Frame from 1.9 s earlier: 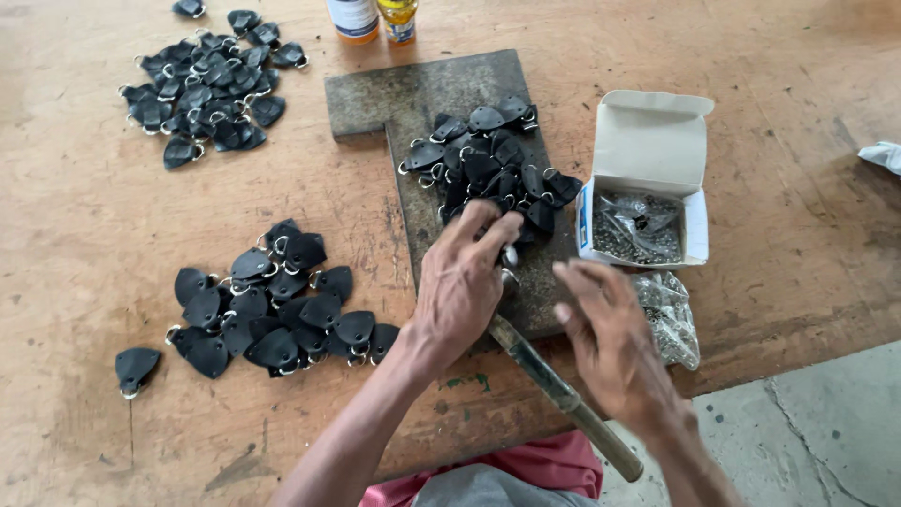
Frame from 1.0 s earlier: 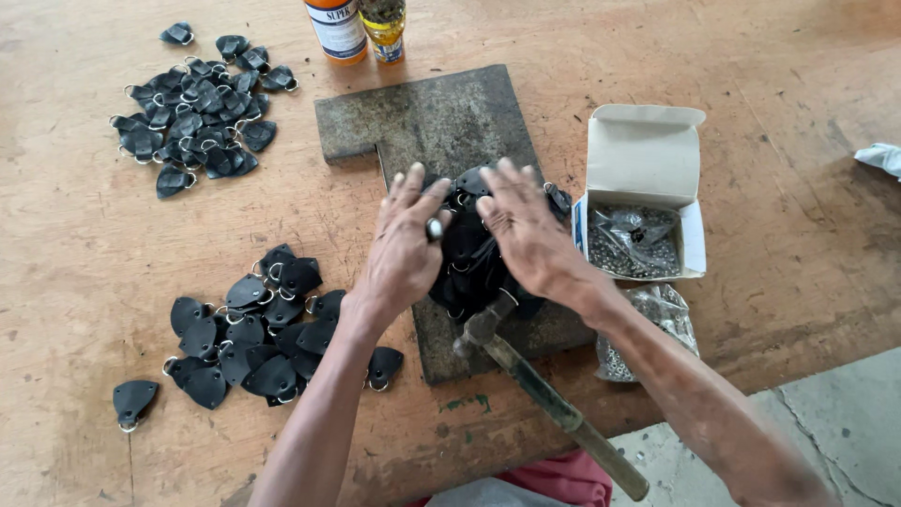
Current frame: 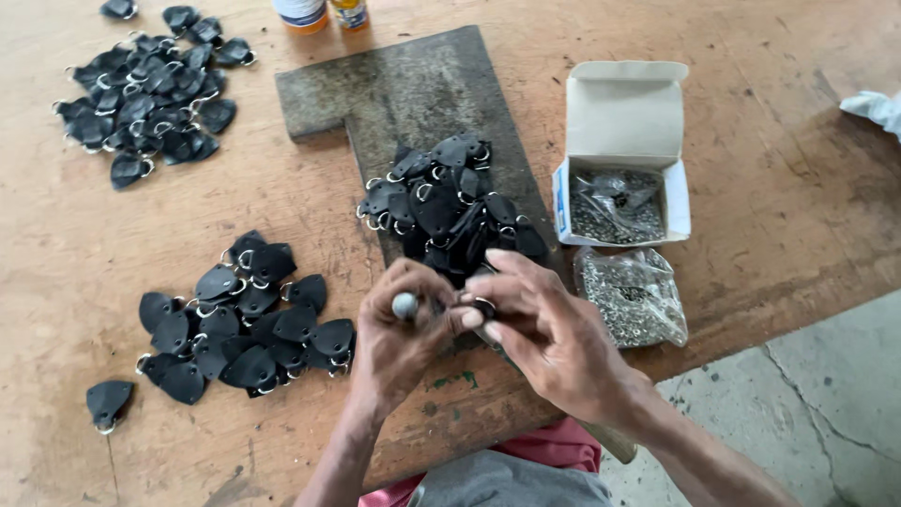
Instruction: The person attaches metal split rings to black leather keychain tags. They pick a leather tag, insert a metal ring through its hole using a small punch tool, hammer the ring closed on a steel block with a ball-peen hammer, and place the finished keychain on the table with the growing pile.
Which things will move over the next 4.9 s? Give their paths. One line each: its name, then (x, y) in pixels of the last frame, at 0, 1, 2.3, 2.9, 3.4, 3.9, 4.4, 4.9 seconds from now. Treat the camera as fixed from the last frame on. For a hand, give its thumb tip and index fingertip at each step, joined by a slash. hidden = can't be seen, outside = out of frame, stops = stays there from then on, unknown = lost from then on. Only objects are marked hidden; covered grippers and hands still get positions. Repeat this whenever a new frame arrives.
steel punch tool: (405, 307) (432, 335) (481, 354) (469, 349) (462, 348) (453, 341) (460, 341) (468, 339)
black leather tag with ring: (479, 307) (493, 324) (540, 332) (528, 318) (524, 314) (513, 298) (500, 297) (507, 287)
left hand: (479, 312)/(456, 300) (481, 340)/(480, 321) (516, 346)/(513, 326) (513, 328)/(508, 319) (510, 326)/(508, 317) (497, 315)/(496, 301) (504, 318)/(502, 306) (505, 313)/(502, 302)
right hand: (487, 331)/(493, 253) (634, 296)/(638, 292) (538, 346)/(552, 301) (614, 233)/(608, 230) (623, 228)/(626, 228) (605, 258)/(603, 256) (518, 315)/(517, 308) (523, 304)/(520, 300)

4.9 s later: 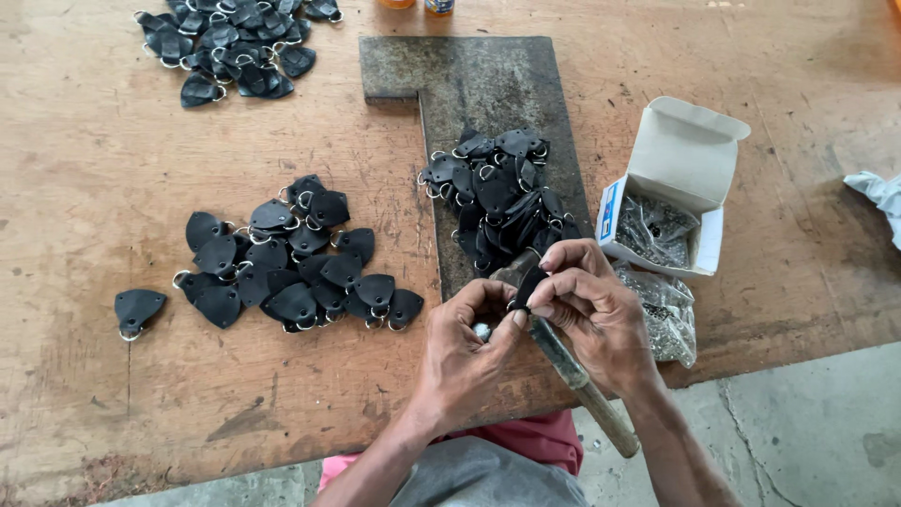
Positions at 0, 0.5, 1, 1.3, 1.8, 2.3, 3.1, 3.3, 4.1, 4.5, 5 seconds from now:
ball-peen hammer: (563, 361) (563, 361) (563, 361) (557, 354) (609, 325) (609, 325) (609, 325) (609, 325) (606, 319) (601, 303) (805, 269)
steel punch tool: (481, 331) (482, 330) (454, 342) (413, 337) (443, 348) (409, 352) (412, 305) (438, 298) (472, 300) (487, 290) (500, 279)
black leather tag with ring: (527, 289) (534, 290) (500, 307) (459, 297) (493, 315) (474, 308) (474, 313) (480, 314) (477, 307) stops
left hand: (522, 312)/(520, 302) (534, 325)/(515, 296) (491, 322)/(480, 316) (448, 308)/(449, 307) (484, 326)/(479, 321) (435, 344)/(410, 293) (437, 320)/(435, 299) (460, 316)/(462, 301) (471, 313)/(474, 291) (477, 310)/(482, 284) (491, 293)/(492, 271)
right hand: (537, 308)/(536, 303) (535, 308)/(555, 284) (512, 320)/(512, 295) (508, 325)/(513, 272) (501, 326)/(499, 291) (477, 299)/(464, 284) (474, 338)/(467, 269) (475, 339)/(466, 261) (559, 321)/(576, 283) (583, 314)/(594, 303) (778, 311)/(741, 282)

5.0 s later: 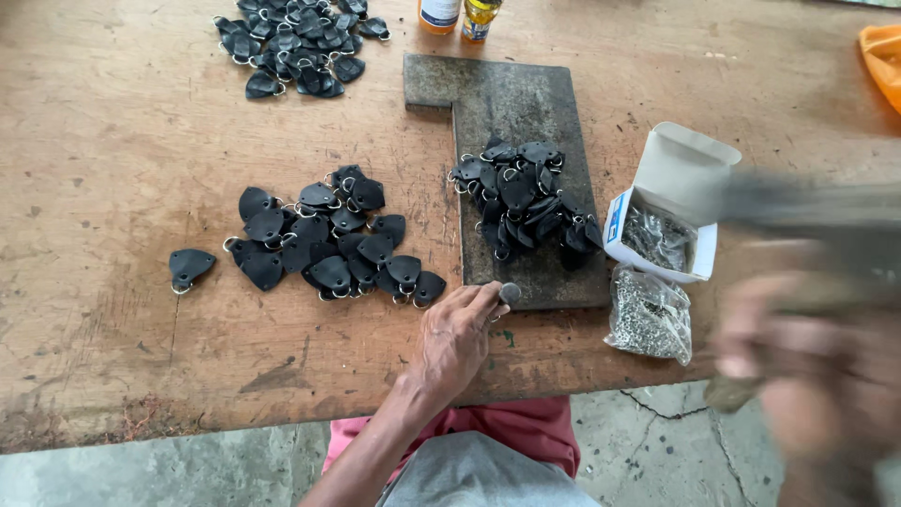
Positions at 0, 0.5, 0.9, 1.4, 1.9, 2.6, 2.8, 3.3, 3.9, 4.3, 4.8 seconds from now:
ball-peen hammer: (788, 289) (600, 310) (609, 368) (586, 354) (588, 352) stops
steel punch tool: (508, 294) (490, 287) (463, 305) (399, 291) (389, 308) (430, 299) (461, 290) (462, 288) (464, 284) (476, 306) (493, 337)
black leather tag with ring: (488, 314) (488, 314) (488, 314) (466, 296) (432, 271) (400, 242) stops
black leather tag with ring: hidden hidden hidden hidden hidden hidden hidden (485, 273) (465, 269) (544, 365) (530, 334)
left hand: (498, 307)/(501, 286) (492, 300)/(487, 291) (481, 327)/(467, 301) (441, 288)/(416, 302) (414, 290)/(407, 293) (454, 302)/(430, 304) (481, 283)/(464, 266) (482, 286)/(481, 251) (469, 293)/(463, 288) (507, 386)/(524, 360) (516, 347)/(512, 341)
right hand: (766, 330)/(733, 303) (592, 349)/(580, 319) (572, 373)/(569, 322) (525, 354)/(531, 315) (524, 355)/(532, 318) (520, 359)/(526, 326) (565, 358)/(563, 334) (613, 367)/(615, 348) (615, 351)/(612, 340) (604, 313)/(598, 301) (624, 324)/(629, 313)

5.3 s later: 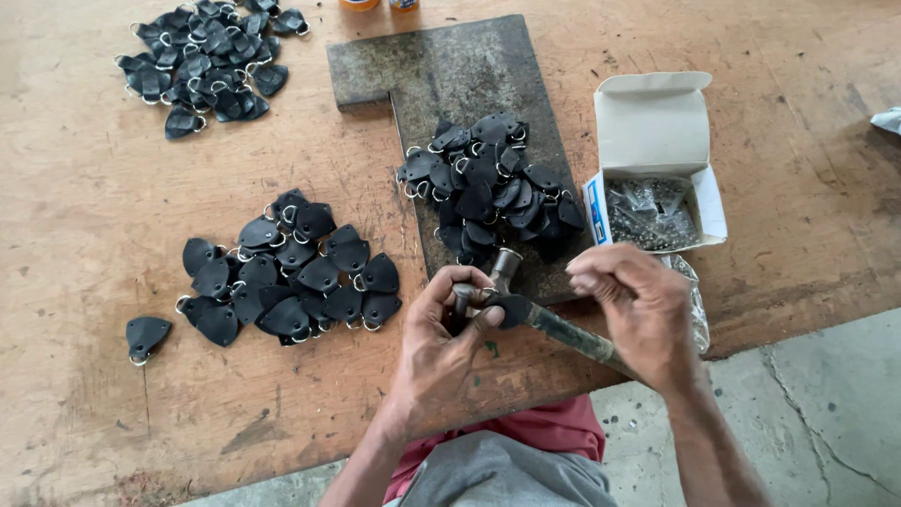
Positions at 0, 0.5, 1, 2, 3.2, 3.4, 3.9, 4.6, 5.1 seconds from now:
ball-peen hammer: (570, 334) (570, 334) (570, 334) (570, 334) (570, 334) (570, 334) (579, 337) (601, 332) (601, 332)
steel punch tool: (459, 306) (467, 351) (478, 358) (480, 321) (470, 307) (472, 308) (451, 337) (423, 323) (396, 303)
black leather tag with ring: (511, 308) (529, 351) (534, 364) (534, 317) (512, 289) (519, 285) (490, 327) (472, 298) (477, 305)
left hand: (502, 311)/(490, 287) (492, 354)/(502, 343) (485, 361)/(509, 339) (523, 331)/(514, 314) (510, 309)/(506, 299) (509, 314)/(506, 302) (485, 336)/(477, 332) (461, 314)/(453, 306) (396, 301)/(398, 288)
right hand: (576, 274)/(570, 269) (541, 344)/(539, 315) (539, 360)/(537, 318) (637, 244)/(636, 242) (524, 309)/(519, 298) (522, 309)/(525, 276) (526, 339)/(527, 290) (483, 298)/(473, 279) (483, 333)/(470, 269)

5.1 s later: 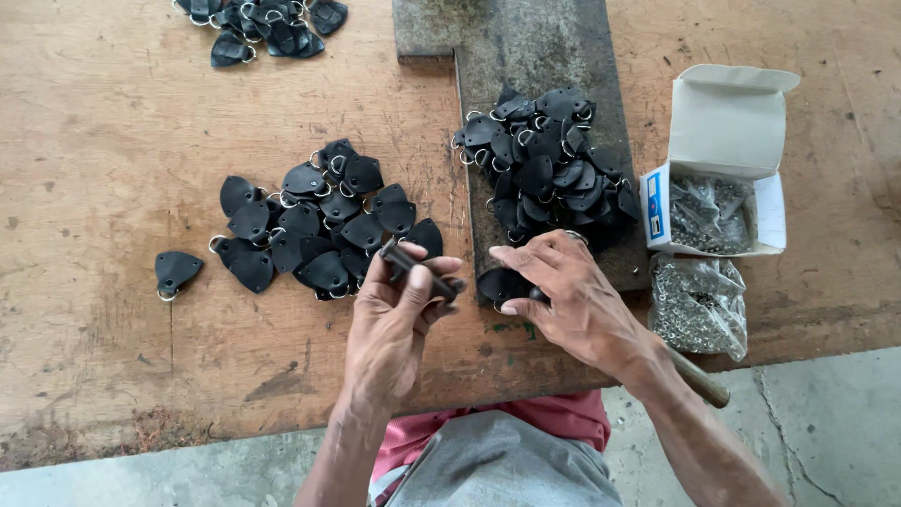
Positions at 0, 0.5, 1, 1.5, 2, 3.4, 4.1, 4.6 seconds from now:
ball-peen hammer: (626, 327) (626, 327) (629, 322) (639, 283) (897, 356) (596, 334) stops
steel punch tool: (420, 272) (479, 267) (496, 270) (510, 259) (522, 253) (428, 241) (431, 241) (495, 316)
black leather tag with ring: (501, 284) (510, 290) (451, 247) stops
black leather tag with ring: hidden hidden hidden hidden hidden (477, 221) (468, 229) (537, 295)
left hand: (420, 270)/(422, 257) (493, 291)/(496, 268) (501, 286)/(497, 257) (502, 275)/(506, 247) (515, 264)/(516, 244) (455, 238)/(431, 241) (462, 237)/(451, 229) (480, 309)/(511, 293)
right hand: (502, 314)/(498, 248) (500, 322)/(497, 237) (563, 329)/(597, 270) (612, 297)/(617, 288) outside (615, 278)/(614, 257) (619, 275)/(616, 259) (555, 303)/(555, 293)

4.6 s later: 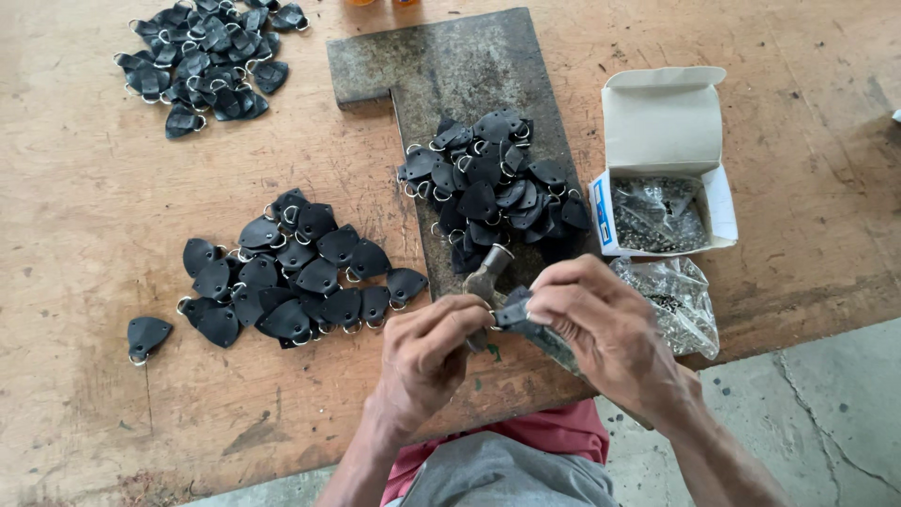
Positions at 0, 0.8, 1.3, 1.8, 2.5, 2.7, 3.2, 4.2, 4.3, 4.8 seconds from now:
ball-peen hammer: (556, 349) (556, 349) (556, 349) (556, 349) (556, 349) (556, 349) (556, 349) (609, 313) (633, 305) (637, 304)
steel punch tool: (476, 338) (474, 324) (506, 333) (499, 318) (488, 305) (487, 302) (494, 316) (440, 329) (446, 326) (434, 327)
black leather tag with ring: (512, 313) (524, 319) (545, 333) (544, 316) (529, 290) (527, 287) (536, 295) (481, 309) (490, 307) (493, 303)
left hand: (462, 332)/(486, 314) (482, 337)/(491, 312) (513, 351)/(526, 337) (527, 330)/(525, 319) (517, 313)/(516, 300) (517, 309)/(515, 301) (520, 321)/(516, 303) (474, 322)/(471, 322) (482, 322)/(475, 323) (467, 325)/(458, 322)
right hand: (534, 318)/(530, 308) (521, 333)/(517, 312) (623, 277)/(625, 261) (638, 232)/(636, 231) (530, 311)/(536, 298) (531, 311)/(530, 296) (532, 307)/(540, 269) (569, 306)/(561, 266) (576, 305)/(568, 260) (499, 299)/(489, 283)

